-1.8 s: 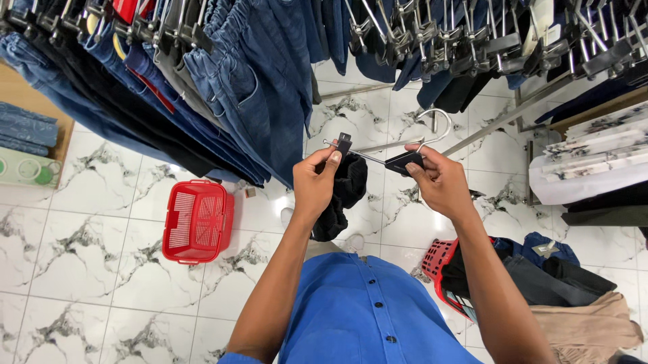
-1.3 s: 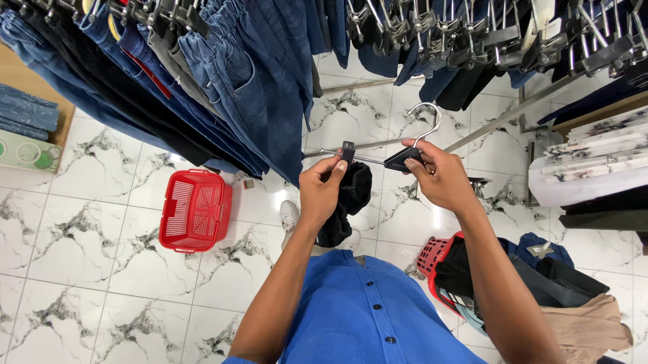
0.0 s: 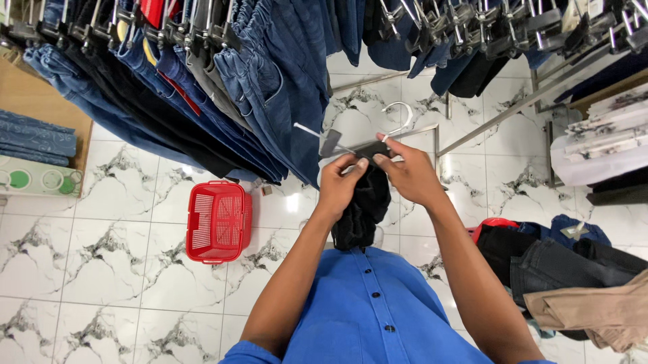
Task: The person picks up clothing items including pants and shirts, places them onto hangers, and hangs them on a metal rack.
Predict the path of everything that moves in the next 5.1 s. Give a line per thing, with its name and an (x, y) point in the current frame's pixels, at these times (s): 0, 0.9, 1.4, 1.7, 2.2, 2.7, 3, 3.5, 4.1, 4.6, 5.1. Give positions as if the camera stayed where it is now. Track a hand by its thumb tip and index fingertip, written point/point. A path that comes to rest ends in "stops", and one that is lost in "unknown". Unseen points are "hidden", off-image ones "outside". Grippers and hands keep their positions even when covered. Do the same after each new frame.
metal clip hanger with black centre: (373, 151) (356, 148) (363, 148) (363, 147) (365, 145) (363, 145) (379, 152) (388, 160) (434, 135) (428, 153) (417, 164)
black pants: (361, 207) (367, 202) (372, 200) (371, 198) (371, 193) (370, 195) (372, 193) (361, 205) (389, 176) (380, 183) (370, 197)
left hand: (366, 160)/(365, 159) (352, 154)/(348, 161) (360, 156)/(357, 161) (360, 155)/(356, 160) (363, 154)/(361, 157) (363, 151)/(359, 161) (379, 162)/(376, 165) (391, 179)/(381, 157) (336, 174)/(357, 154) (356, 158)/(354, 154) (380, 161)/(377, 157)
right hand: (379, 156)/(380, 134) (437, 176)/(444, 158) (424, 173)/(425, 159) (419, 172)/(419, 165) (408, 169)/(410, 161) (404, 168)/(403, 159) (389, 168)/(403, 140) (379, 187)/(392, 155) (425, 165)/(445, 134) (436, 164)/(441, 147) (421, 171)/(424, 156)

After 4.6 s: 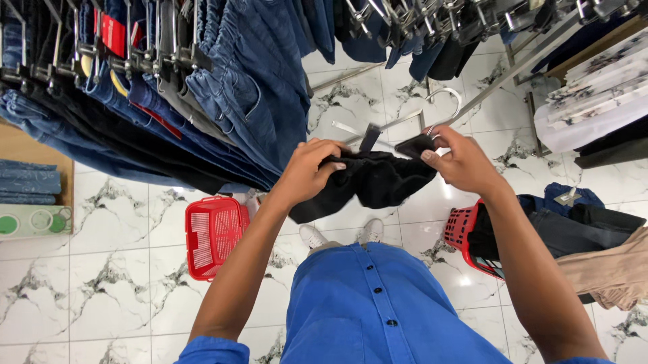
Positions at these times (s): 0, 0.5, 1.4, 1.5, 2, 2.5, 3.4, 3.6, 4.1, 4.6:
metal clip hanger with black centre: (416, 146) (406, 159) (405, 151) (412, 148) (417, 152) (438, 156) (393, 164) (393, 165) (389, 159) (411, 168)
black pants: (373, 182) (364, 199) (368, 198) (366, 194) (358, 188) (354, 183) (366, 186) (364, 188) (364, 192) (383, 199)
left hand: (345, 161)/(343, 157) (369, 162)/(366, 158) (344, 177)/(350, 160) (341, 174)/(347, 157) (334, 169)/(347, 159) (333, 179)/(341, 167) (357, 169)/(365, 165) (359, 170)/(365, 167) (366, 165)/(369, 159) (387, 177)/(389, 168)
right hand: (425, 156)/(428, 138) (411, 165)/(413, 150) (390, 158)/(394, 139) (395, 155)/(401, 136) (388, 157)/(400, 137) (434, 143)/(439, 124) (378, 174)/(383, 160) (376, 176)/(380, 163) (376, 173)/(377, 145) (398, 175)/(397, 159)

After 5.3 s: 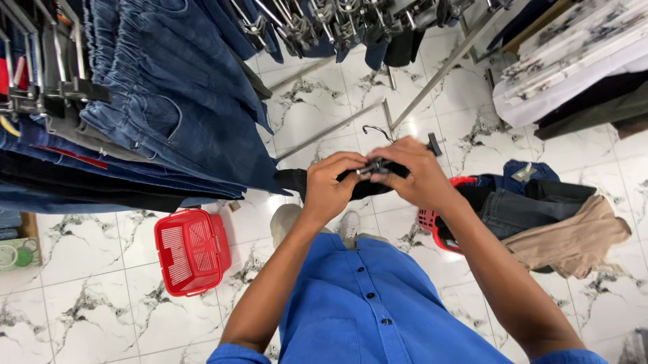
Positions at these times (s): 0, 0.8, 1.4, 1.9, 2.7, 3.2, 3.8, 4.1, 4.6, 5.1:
metal clip hanger with black centre: (390, 164) (336, 127) (319, 179) (340, 156) (364, 183) (358, 174) (363, 179) (344, 167) (337, 169) (331, 165)
black pants: (362, 186) (310, 170) (289, 204) (308, 191) (332, 188) (322, 194) (329, 185) (316, 192) (307, 195) (308, 185)
left hand: (364, 169)/(367, 168) (292, 138)/(301, 134) (318, 193)/(333, 185) (324, 185)/(344, 165) (316, 144)/(325, 142) (329, 161)/(339, 149) (330, 156)/(339, 152) (326, 159)/(340, 152) (313, 170)/(319, 161) (314, 158)/(315, 155)
right hand: (366, 179)/(366, 156) (325, 185)/(335, 128) (318, 227)/(322, 176) (339, 204)/(349, 149) (373, 171)/(370, 201) (369, 160)/(368, 195) (372, 165)/(375, 170) (329, 163)/(337, 143) (334, 168)/(340, 156) (319, 166)/(330, 153)

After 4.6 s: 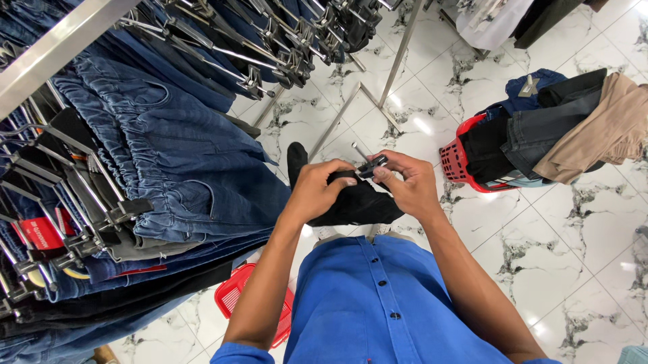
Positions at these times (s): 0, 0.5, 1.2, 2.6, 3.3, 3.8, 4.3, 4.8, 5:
metal clip hanger with black centre: (377, 168) (368, 167) (378, 172) (354, 143) (327, 147) (314, 164) (280, 157) (291, 174) (295, 175)
black pants: (359, 204) (357, 195) (362, 193) (350, 165) (327, 173) (329, 177) (324, 188) (311, 199) (318, 196)
left hand: (354, 179)/(354, 169) (351, 168)/(350, 164) (342, 161)/(339, 160) (321, 175)/(315, 171) (286, 188)/(278, 182) (303, 179)/(289, 163) (289, 212)/(281, 203) (262, 208)/(253, 190) (257, 196)/(257, 189)
right hand: (374, 168)/(372, 155) (357, 173)/(362, 157) (380, 166)/(370, 168) (354, 152)/(349, 142) (331, 159)/(323, 147) (310, 169)/(291, 153) (275, 179)/(273, 150) (283, 185)/(276, 179) (291, 181)/(287, 176)

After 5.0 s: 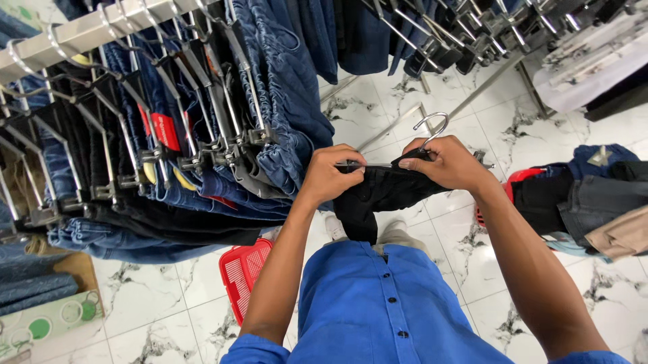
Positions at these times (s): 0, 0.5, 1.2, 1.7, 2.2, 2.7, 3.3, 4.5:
metal clip hanger with black centre: (413, 158) (419, 151) (332, 55) (240, 41) (254, 73) stops
black pants: (380, 192) (386, 182) (352, 143) (321, 133) (309, 102) stops
beige pants: (620, 233) (620, 233) (620, 233) (620, 233) (620, 233) (620, 233) (620, 233) outside
left hand: (361, 167)/(367, 160) (364, 151)/(372, 146) (289, 75)/(263, 53) (301, 89)/(265, 57) (355, 123)/(343, 111) (395, 206)/(396, 199) (393, 246)/(388, 249) outside
right hand: (400, 163)/(398, 157) (410, 154)/(406, 146) (324, 77)/(315, 29) (242, 59)/(241, 24) (313, 132)/(307, 105) (430, 223)/(426, 233) (575, 308)/(566, 301) outside

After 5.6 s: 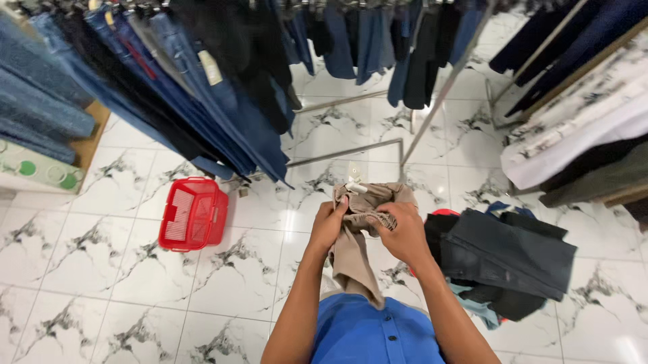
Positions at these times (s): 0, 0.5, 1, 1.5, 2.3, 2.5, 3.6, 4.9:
metal clip hanger with black centre: outside outside outside outside outside outside outside (217, 35)
black pants: (248, 56) (248, 56) (248, 56) (248, 56) (248, 56) (248, 56) (248, 56) (249, 81)
beige pants: (362, 217) (269, 187) (262, 148) (264, 126) (246, 109) (252, 106) (220, 83) (213, 110)
left hand: (350, 195)/(345, 203) (240, 187)/(237, 160) (239, 138)/(234, 128) (224, 111)/(223, 106) (213, 112)/(206, 110) (212, 111)/(216, 103) (199, 39)/(184, 31) (184, 76)/(184, 72)
right hand: (372, 218)/(376, 211) (278, 200)/(280, 190) (259, 165)/(269, 142) (284, 122)/(270, 110) (244, 92)/(242, 87) (251, 85)/(246, 79) outside (183, 69)/(184, 43)

